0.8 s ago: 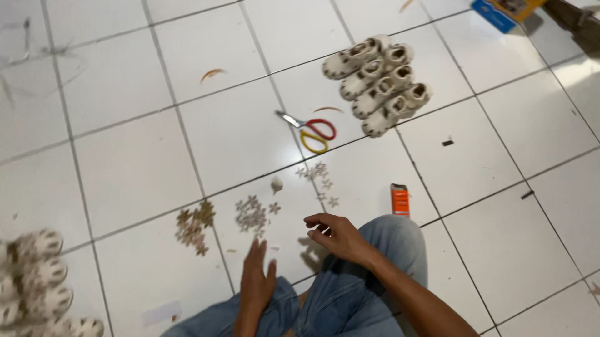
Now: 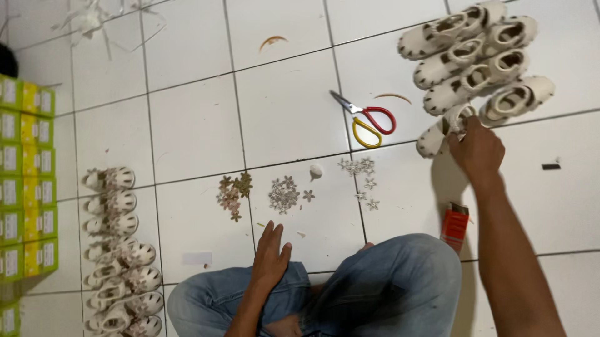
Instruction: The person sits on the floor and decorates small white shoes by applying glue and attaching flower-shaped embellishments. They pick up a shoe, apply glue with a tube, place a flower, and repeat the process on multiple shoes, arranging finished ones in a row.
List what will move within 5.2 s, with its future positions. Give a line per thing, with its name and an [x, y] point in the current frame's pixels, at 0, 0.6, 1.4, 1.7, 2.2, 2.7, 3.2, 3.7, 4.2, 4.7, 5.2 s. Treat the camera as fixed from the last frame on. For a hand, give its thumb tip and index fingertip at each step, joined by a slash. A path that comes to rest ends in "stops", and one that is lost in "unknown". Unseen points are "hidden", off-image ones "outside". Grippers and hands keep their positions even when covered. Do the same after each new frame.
small white glue bottle with long nozzle: [316, 171] [297, 175] [214, 139] [208, 132] [193, 128] [177, 146] [302, 167] [300, 174] stops
small white shoe with braided strap: [444, 132] [438, 135] [438, 135] [438, 135] [438, 135] [438, 135] [438, 135] [438, 135] [414, 157] [279, 274] [262, 290]
left hand: [288, 244]/[279, 225] [262, 224]/[262, 209] [181, 270]/[197, 253] [172, 276]/[188, 259] [170, 276]/[182, 261] [175, 275]/[187, 260] [222, 257]/[231, 250] [254, 243]/[262, 239] [291, 242]/[298, 234] [236, 282]/[275, 261] [224, 293]/[266, 289]
right hand: [442, 129]/[453, 123] [284, 185]/[288, 172] [169, 229]/[189, 180] [158, 215]/[199, 175] [143, 193]/[132, 132] [142, 212]/[124, 166] [292, 172]/[298, 164] [343, 153]/[351, 140] [419, 159]/[427, 157] [282, 307]/[277, 282] [270, 314]/[266, 288]

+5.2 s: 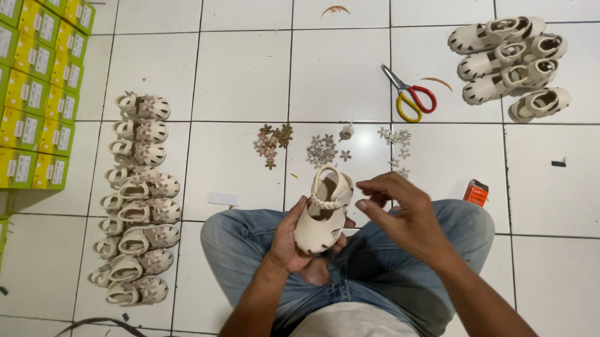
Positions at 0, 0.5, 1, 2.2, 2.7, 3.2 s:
small white glue bottle with long nozzle: [346, 132] [346, 132] [346, 132] [346, 132] [346, 132] [342, 164]
small white shoe with braided strap: [323, 211] [312, 218] [310, 228] [321, 227] [275, 203] [309, 178]
left hand: [302, 198]/[340, 201] [278, 185]/[322, 184] [284, 185]/[331, 191] [317, 247]/[318, 208] [274, 227]/[262, 198] [305, 201]/[290, 169]
right hand: [360, 210]/[360, 187] [342, 210]/[343, 207] [347, 224]/[341, 222] [342, 220]/[338, 216] [334, 136]/[354, 115] [338, 167]/[336, 163]

